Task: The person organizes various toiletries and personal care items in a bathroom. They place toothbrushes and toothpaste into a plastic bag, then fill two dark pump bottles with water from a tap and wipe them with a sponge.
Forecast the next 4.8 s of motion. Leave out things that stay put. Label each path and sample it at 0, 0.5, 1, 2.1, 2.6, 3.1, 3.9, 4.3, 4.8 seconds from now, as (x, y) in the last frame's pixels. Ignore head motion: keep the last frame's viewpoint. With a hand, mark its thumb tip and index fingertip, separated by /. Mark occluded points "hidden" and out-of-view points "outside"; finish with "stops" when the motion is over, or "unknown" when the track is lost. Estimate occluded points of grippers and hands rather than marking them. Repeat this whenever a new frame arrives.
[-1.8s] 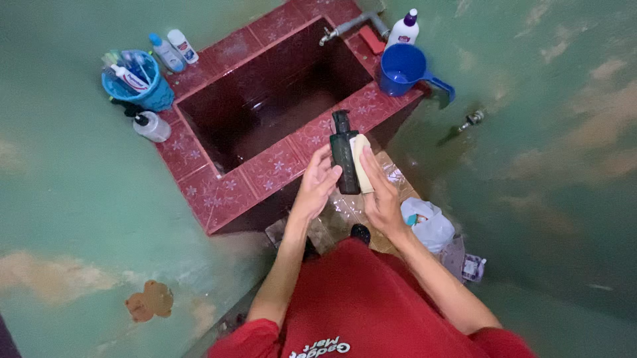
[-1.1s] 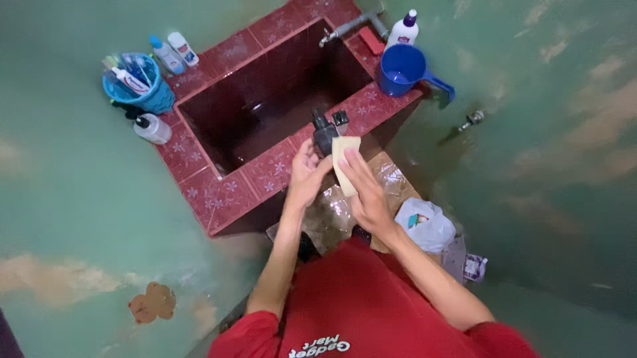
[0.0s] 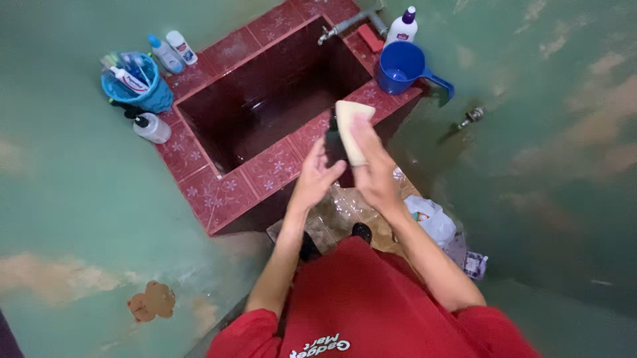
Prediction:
dark pump bottle: (335, 141) (300, 136) (322, 139) (341, 161) (332, 161) (315, 152) (293, 149) stops
pale yellow sponge: (352, 129) (362, 158) (365, 138) (342, 137) (332, 139) (359, 159) (373, 154) (382, 149) (375, 111)
left hand: (346, 164)/(332, 130) (306, 140)/(292, 128) (327, 145)/(306, 134) (349, 177)/(336, 145) (337, 178)/(326, 151) (323, 163)/(312, 145) (322, 181)/(311, 176) (345, 141)/(322, 118) (347, 141)/(338, 124)
right hand: (362, 159)/(354, 129) (369, 176)/(373, 146) (366, 144)/(362, 127) (354, 142)/(345, 131) (348, 155)/(336, 133) (369, 163)/(365, 155) (383, 160)/(379, 152) (393, 152)/(389, 144) (381, 125)/(379, 104)

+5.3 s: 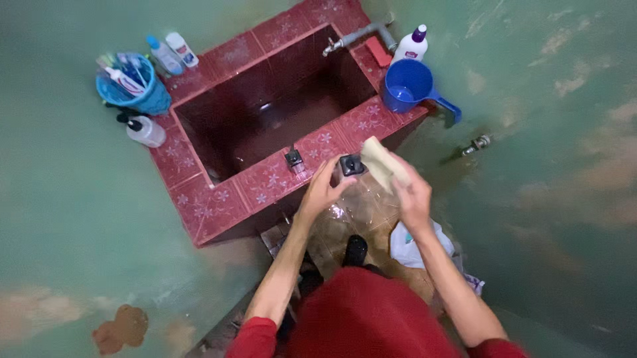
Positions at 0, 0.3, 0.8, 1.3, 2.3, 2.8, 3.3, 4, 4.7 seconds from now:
dark pump bottle: (351, 165) (328, 167) (327, 168) (331, 166) (324, 145) (337, 160) (330, 158) (350, 175) (349, 172)
pale yellow sponge: (383, 164) (343, 157) (334, 150) (365, 139) (343, 183) (353, 142) (369, 183) (379, 154) (386, 156)
left hand: (353, 180)/(343, 155) (335, 178)/(325, 150) (335, 180)/(326, 148) (329, 164)/(331, 146) (328, 145)/(321, 123) (336, 170)/(328, 142) (330, 166)/(318, 135) (352, 184)/(342, 157) (352, 189)/(342, 158)
right hand: (390, 179)/(385, 153) (349, 185)/(343, 155) (351, 173)/(344, 139) (363, 168)/(366, 136) (353, 206)/(346, 176) (362, 168)/(354, 134) (381, 200)/(374, 174) (385, 181)/(381, 150) (394, 182)/(390, 147)

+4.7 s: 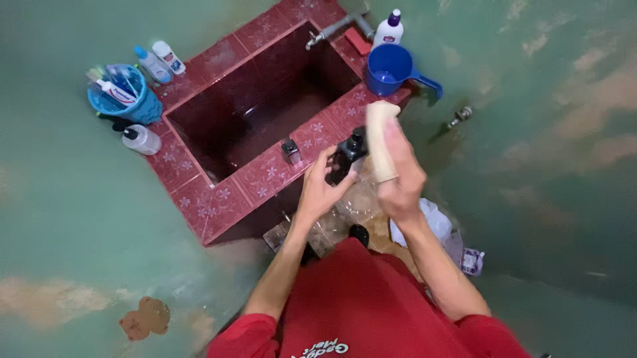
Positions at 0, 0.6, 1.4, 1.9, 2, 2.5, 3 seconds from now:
dark pump bottle: (345, 159) (355, 153) (327, 150) (340, 156) (330, 149) (327, 140) (328, 142)
pale yellow sponge: (380, 139) (370, 136) (349, 159) (373, 155) (349, 150) (369, 161) (375, 150)
left hand: (352, 177)/(338, 148) (356, 173)/(346, 154) (347, 170)/(338, 141) (342, 162)/(336, 141) (347, 161)/(338, 136) (324, 141)/(313, 129) (326, 142)/(314, 131)
right hand: (391, 164)/(382, 130) (375, 159)/(375, 128) (363, 187)/(344, 161) (384, 178)/(376, 151) (367, 176)/(355, 147) (373, 186)/(373, 157) (377, 171)/(385, 142)

